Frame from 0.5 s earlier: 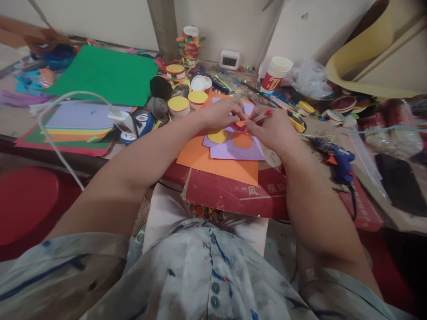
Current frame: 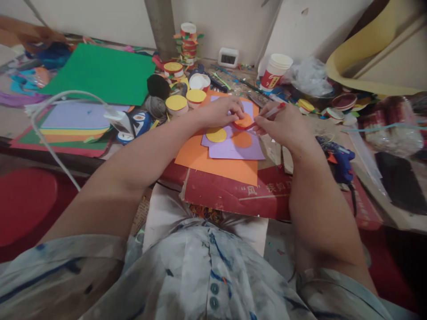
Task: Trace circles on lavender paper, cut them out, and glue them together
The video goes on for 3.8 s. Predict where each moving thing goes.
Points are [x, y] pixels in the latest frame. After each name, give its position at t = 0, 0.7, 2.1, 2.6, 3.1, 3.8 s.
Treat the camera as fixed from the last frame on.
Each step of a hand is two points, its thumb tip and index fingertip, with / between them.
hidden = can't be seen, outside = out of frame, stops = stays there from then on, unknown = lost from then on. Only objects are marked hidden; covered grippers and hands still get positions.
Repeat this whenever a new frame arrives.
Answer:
red and clear pen: hidden hidden [281, 102] [263, 113] [264, 103] [266, 89]
left hand: [238, 120]/[241, 120] [236, 119]/[242, 122] [234, 118]/[244, 120] [233, 115]/[241, 121] [236, 123]/[242, 127] [229, 125]/[241, 128]

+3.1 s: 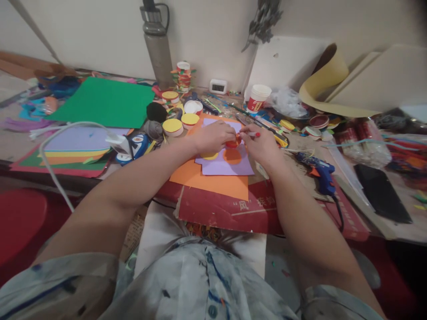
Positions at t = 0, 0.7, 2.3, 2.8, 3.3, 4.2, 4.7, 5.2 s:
red and clear pen: [251, 125] [251, 113] hidden [222, 119] [219, 120] [252, 123] [252, 138] [264, 140]

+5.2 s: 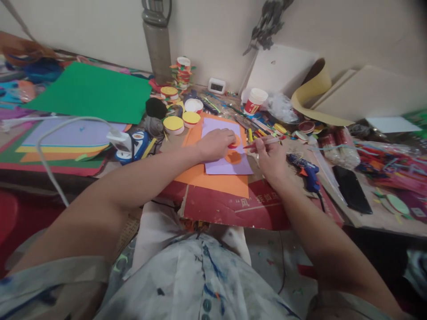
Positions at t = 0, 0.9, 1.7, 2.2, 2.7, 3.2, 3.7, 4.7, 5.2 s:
red and clear pen: [264, 142] [262, 146] [238, 141] [239, 142] [248, 147] [271, 131] [235, 113] [225, 125] [231, 122]
left hand: [227, 144]/[233, 146] [226, 136]/[236, 143] [242, 123]/[245, 131] [239, 130]/[244, 132] [242, 128]/[240, 137] [243, 142]/[233, 145] [253, 160]/[239, 153] [255, 178]/[239, 154] [254, 176]/[239, 154]
right hand: [256, 136]/[252, 147] [254, 142]/[250, 148] [228, 141]/[226, 143] [229, 143]/[230, 147] [235, 145]/[237, 150] [258, 126]/[255, 134] [226, 115]/[231, 126] [221, 128]/[227, 136] [227, 124]/[229, 130]

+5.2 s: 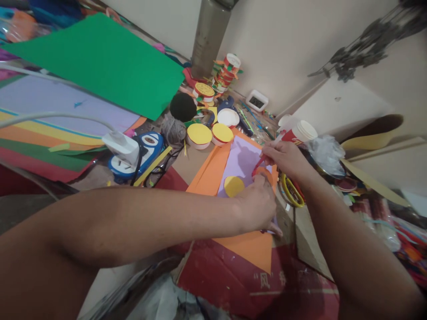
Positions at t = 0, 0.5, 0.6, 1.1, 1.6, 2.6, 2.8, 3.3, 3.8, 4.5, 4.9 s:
red and clear pen: [268, 152] [307, 155] [325, 161] [350, 181] [337, 180] [314, 181] [313, 181] [314, 180] [325, 179] [309, 179] [295, 176]
short red cup piece with orange top: [264, 178] [266, 164] [266, 161] [268, 145] [254, 154] [239, 161] stops
left hand: [280, 234]/[264, 193] [273, 206]/[262, 192] [269, 194]/[265, 188] [269, 154]/[267, 145] [250, 161]/[252, 152] [235, 169]/[241, 160] [240, 166]/[241, 163] [235, 161]/[242, 160] [235, 161]/[240, 160] [238, 161]/[243, 162] [238, 160]/[243, 163]
right hand: [262, 151]/[262, 160] [296, 145]/[292, 157] [321, 152]/[311, 161] [357, 164]/[319, 168] [334, 165]/[309, 170] [304, 169]/[289, 178] [303, 169]/[289, 178] [304, 169]/[288, 176] [315, 170]/[299, 174] [300, 169]/[285, 177] [286, 170]/[273, 172]

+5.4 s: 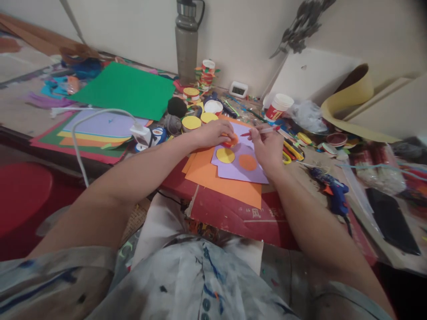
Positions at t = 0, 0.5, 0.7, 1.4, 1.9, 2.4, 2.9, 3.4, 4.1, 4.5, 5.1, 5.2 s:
red and clear pen: [260, 132] [253, 135] [252, 135] [250, 141] [242, 144] [249, 144] [268, 130] [246, 114] [239, 114] [247, 121] [254, 130] [255, 131]
right hand: [250, 125]/[248, 136] [244, 131]/[244, 140] [242, 133]/[243, 140] [239, 139]/[241, 147] [229, 143]/[226, 147] [236, 145]/[235, 149] [256, 124]/[254, 135] [233, 113]/[236, 121] [231, 121]/[230, 124] [241, 123]/[239, 127] [249, 131]/[246, 135] [249, 132]/[245, 137]

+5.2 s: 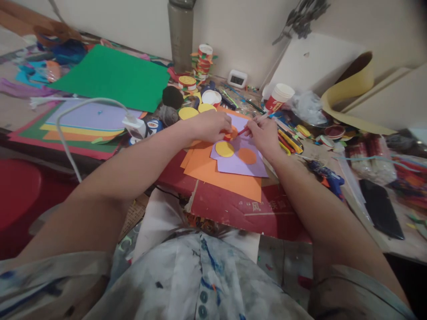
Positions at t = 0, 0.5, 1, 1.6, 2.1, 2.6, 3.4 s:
red and clear pen: [255, 124] [267, 119] [259, 123] [272, 136] [255, 137] [229, 134] [234, 140]
left hand: [225, 135]/[233, 139] [220, 131]/[232, 135] [222, 134]/[234, 137] [220, 135]/[229, 138] [219, 128]/[238, 126] [220, 127]/[238, 126] [221, 129]/[238, 129]
right hand: [248, 124]/[245, 130] [258, 114]/[254, 123] [250, 118]/[246, 123] [264, 131]/[260, 133] [244, 132]/[241, 134] [223, 134]/[222, 136] [225, 140]/[226, 144]

